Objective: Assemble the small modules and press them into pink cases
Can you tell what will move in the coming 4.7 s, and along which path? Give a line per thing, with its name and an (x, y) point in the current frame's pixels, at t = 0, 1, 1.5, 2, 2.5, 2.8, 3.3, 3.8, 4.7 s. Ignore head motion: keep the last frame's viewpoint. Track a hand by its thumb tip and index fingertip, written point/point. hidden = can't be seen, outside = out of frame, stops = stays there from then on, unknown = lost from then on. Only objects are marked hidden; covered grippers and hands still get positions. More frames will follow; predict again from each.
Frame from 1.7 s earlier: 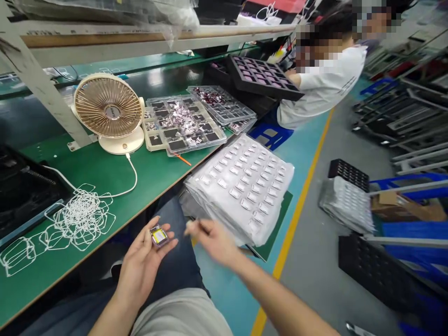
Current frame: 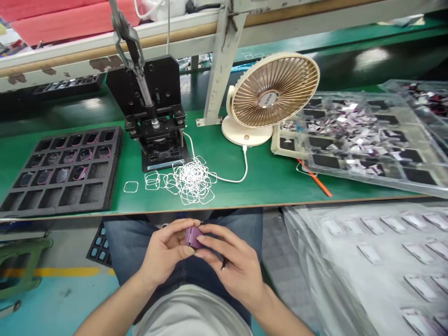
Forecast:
pink case cover: (195, 237) (182, 234) (163, 230) (162, 148) (161, 146) (157, 148) stops
black tweezers: (224, 262) (197, 262) (189, 216) hidden outside outside (133, 120) (141, 115) hidden
red-handled press lever: outside outside outside outside outside outside (133, 96) (137, 97) hidden
left hand: (194, 250)/(191, 222) (180, 234)/(177, 223) (159, 223)/(170, 215) (157, 154)/(170, 146) (155, 156)/(168, 146) (146, 170)/(156, 157) (130, 183)/(143, 174) (156, 166)/(158, 155) (156, 162)/(160, 153)
right hand: (200, 250)/(197, 239) (187, 245)/(186, 238) (169, 214)/(188, 231) unknown

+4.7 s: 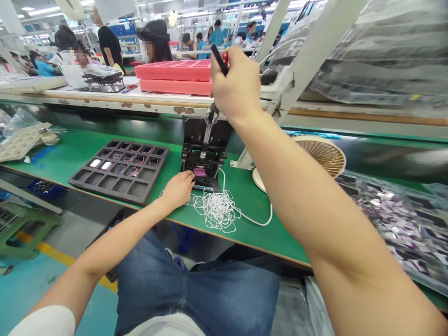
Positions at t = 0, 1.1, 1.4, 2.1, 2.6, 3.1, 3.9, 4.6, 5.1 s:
small module with yellow battery: (132, 171) (132, 171) (134, 172) (140, 177) (176, 217) (183, 222) (183, 221) (188, 222) (187, 223)
black tweezers: hidden (212, 155) (236, 174) (222, 226) (203, 227) (206, 224) (203, 237) (206, 227) (208, 232)
left hand: (194, 182)/(198, 177) (156, 197)/(166, 196) (133, 172)/(134, 170) (136, 173)/(142, 167) (172, 218)/(172, 208) (178, 226)/(180, 214) (183, 224)/(181, 210) (190, 220)/(189, 214) (189, 222)/(188, 213)

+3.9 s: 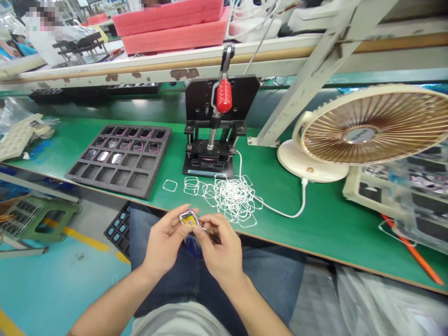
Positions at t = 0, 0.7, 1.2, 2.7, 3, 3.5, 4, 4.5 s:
small module with yellow battery: (189, 219) (195, 220) (194, 220) (197, 228) (197, 227) (199, 208) (206, 203) (210, 211)
black tweezers: (215, 237) (219, 225) (222, 230) (232, 269) (229, 268) (257, 243) (246, 222) (240, 224)
left hand: (190, 222)/(187, 205) (198, 219)/(197, 208) (197, 220)/(196, 207) (203, 229)/(202, 212) (204, 228)/(203, 210) (205, 207)/(201, 197) (209, 200)/(208, 191) (214, 214)/(207, 193)
right hand: (195, 224)/(197, 220) (197, 225)/(199, 229) (199, 228)/(199, 229) (210, 247)/(203, 239) (210, 248)/(205, 241) (234, 224)/(237, 216) (228, 206)/(227, 199) (220, 215)/(218, 206)

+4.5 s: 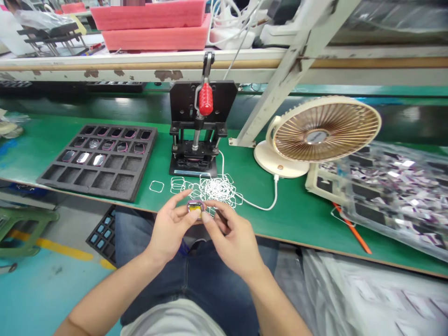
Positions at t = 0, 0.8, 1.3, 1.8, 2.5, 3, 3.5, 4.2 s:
small module with yellow battery: (195, 208) (202, 226) (209, 235) (212, 230) (200, 221) (202, 221) (205, 229) (217, 245)
black tweezers: (223, 218) outside outside outside (213, 259) (212, 256) (218, 255) (243, 266)
left hand: (200, 211)/(192, 192) (210, 226)/(202, 213) (206, 226)/(209, 216) (207, 222)/(208, 211) (205, 228)/(194, 212) (206, 228)/(197, 212) (205, 242)/(196, 222) (208, 244)/(207, 225)
right hand: (205, 212)/(202, 203) (420, 238)/(399, 242) outside outside (227, 242)/(211, 231) (219, 238)/(209, 233) (214, 240)/(212, 230) (212, 263)/(220, 234)

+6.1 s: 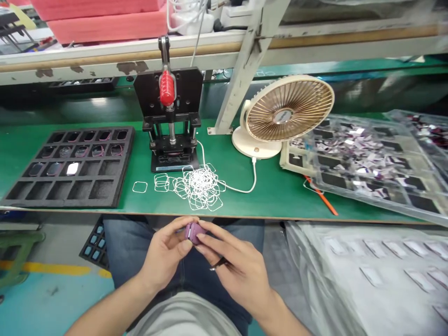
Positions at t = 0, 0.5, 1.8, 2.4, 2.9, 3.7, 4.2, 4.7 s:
pink case cover: hidden hidden hidden (171, 152) (171, 151) (145, 171) (111, 168) (111, 168)
pink case cover: (196, 232) (198, 235) (180, 226) (171, 167) (144, 175) hidden hidden (172, 151)
black tweezers: (219, 264) (217, 277) (208, 221) (170, 10) (165, 109) (161, 181) (123, 158) outside
red-handled press lever: (167, 90) (167, 90) (167, 90) (164, 2) outside outside outside outside
left hand: (192, 243)/(190, 219) (195, 246)/(193, 222) (173, 220)/(185, 215) (172, 165)/(177, 164) (145, 177)/(147, 172) (182, 161)/(180, 150) unknown
right hand: (204, 245)/(198, 238) (217, 251)/(200, 242) (194, 205)/(198, 232) (158, 7)/outside (178, 158)/(172, 150) (144, 179)/(145, 168) (116, 158)/(116, 159) outside

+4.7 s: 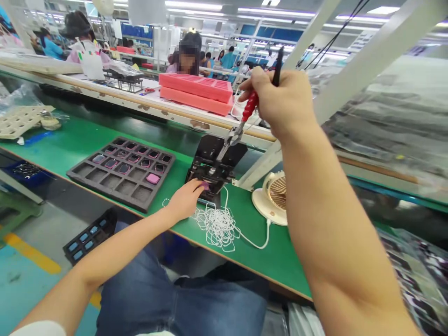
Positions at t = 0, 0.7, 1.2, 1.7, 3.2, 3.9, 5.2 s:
small module with yellow battery: (122, 168) (123, 168) (124, 167) (202, 243) (196, 232) (191, 246) (195, 231)
black tweezers: (278, 67) (278, 191) (278, 260) (237, 279) (249, 241) (412, 284) (243, 245)
red-handled press lever: (252, 101) (230, 152) stops
left hand: (194, 197)/(207, 192) (131, 167)/(126, 165) (126, 163)/(131, 162) (210, 244)/(209, 233) (203, 232)/(200, 222) (196, 238)/(193, 227) (192, 229)/(193, 219)

